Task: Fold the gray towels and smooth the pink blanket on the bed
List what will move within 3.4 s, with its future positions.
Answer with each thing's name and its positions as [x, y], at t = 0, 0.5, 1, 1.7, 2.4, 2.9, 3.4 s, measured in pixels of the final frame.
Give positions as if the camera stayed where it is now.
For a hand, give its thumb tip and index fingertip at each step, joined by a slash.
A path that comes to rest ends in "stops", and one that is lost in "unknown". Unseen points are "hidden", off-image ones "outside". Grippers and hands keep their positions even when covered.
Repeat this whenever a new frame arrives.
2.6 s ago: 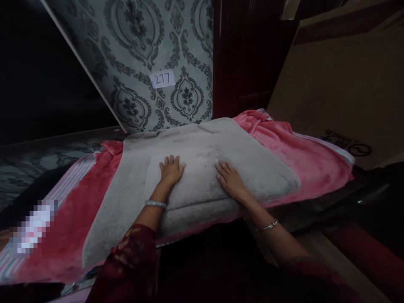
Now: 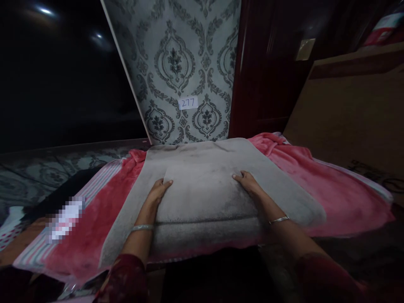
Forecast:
small folded gray towel: [203, 194] [196, 197] [198, 196] [197, 199] [200, 199] [193, 198] [193, 198]
left hand: [175, 181]/[173, 181] [164, 185]/[163, 188] [167, 170]/[166, 173] [205, 174]/[203, 164] [170, 176]/[167, 173] [170, 174]/[168, 171] [171, 174]/[165, 169]
right hand: [231, 175]/[232, 175] [224, 172]/[224, 178] [219, 164]/[222, 165] [221, 164]/[224, 166] [220, 165]/[225, 166] [207, 171]/[209, 164] [213, 180]/[215, 170]

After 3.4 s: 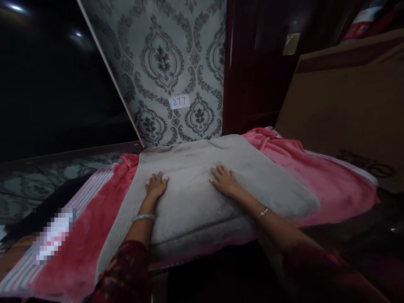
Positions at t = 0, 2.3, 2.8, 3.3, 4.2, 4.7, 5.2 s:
small folded gray towel: [193, 200] [189, 188] [205, 198] [208, 200] [210, 191] [214, 182] [343, 196]
right hand: [211, 180]/[212, 170] [222, 163]/[222, 162] [236, 166]/[238, 168] [255, 174]/[247, 175] [240, 184]/[238, 177] [238, 185]/[239, 175] outside

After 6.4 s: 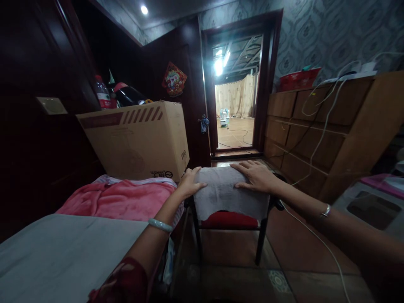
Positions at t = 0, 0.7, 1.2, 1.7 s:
small folded gray towel: [227, 189] [233, 196] [233, 196] hidden
left hand: [205, 185]/[201, 168] [216, 194]/[214, 173] [168, 260]/[164, 224] unknown

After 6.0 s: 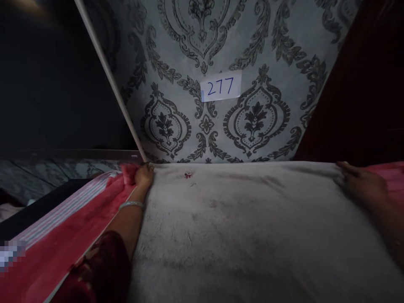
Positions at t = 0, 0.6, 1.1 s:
large gray towel: [249, 231] [241, 237] [241, 237]
left hand: [150, 167]/[148, 164] [177, 173]/[172, 168] [186, 175]/[183, 167]

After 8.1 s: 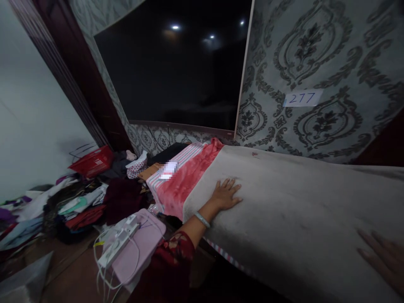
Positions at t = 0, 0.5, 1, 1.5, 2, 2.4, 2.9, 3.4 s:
left hand: [242, 199]/[240, 185] [215, 195]/[208, 184] [218, 195]/[210, 183] [218, 198]/[211, 184] stops

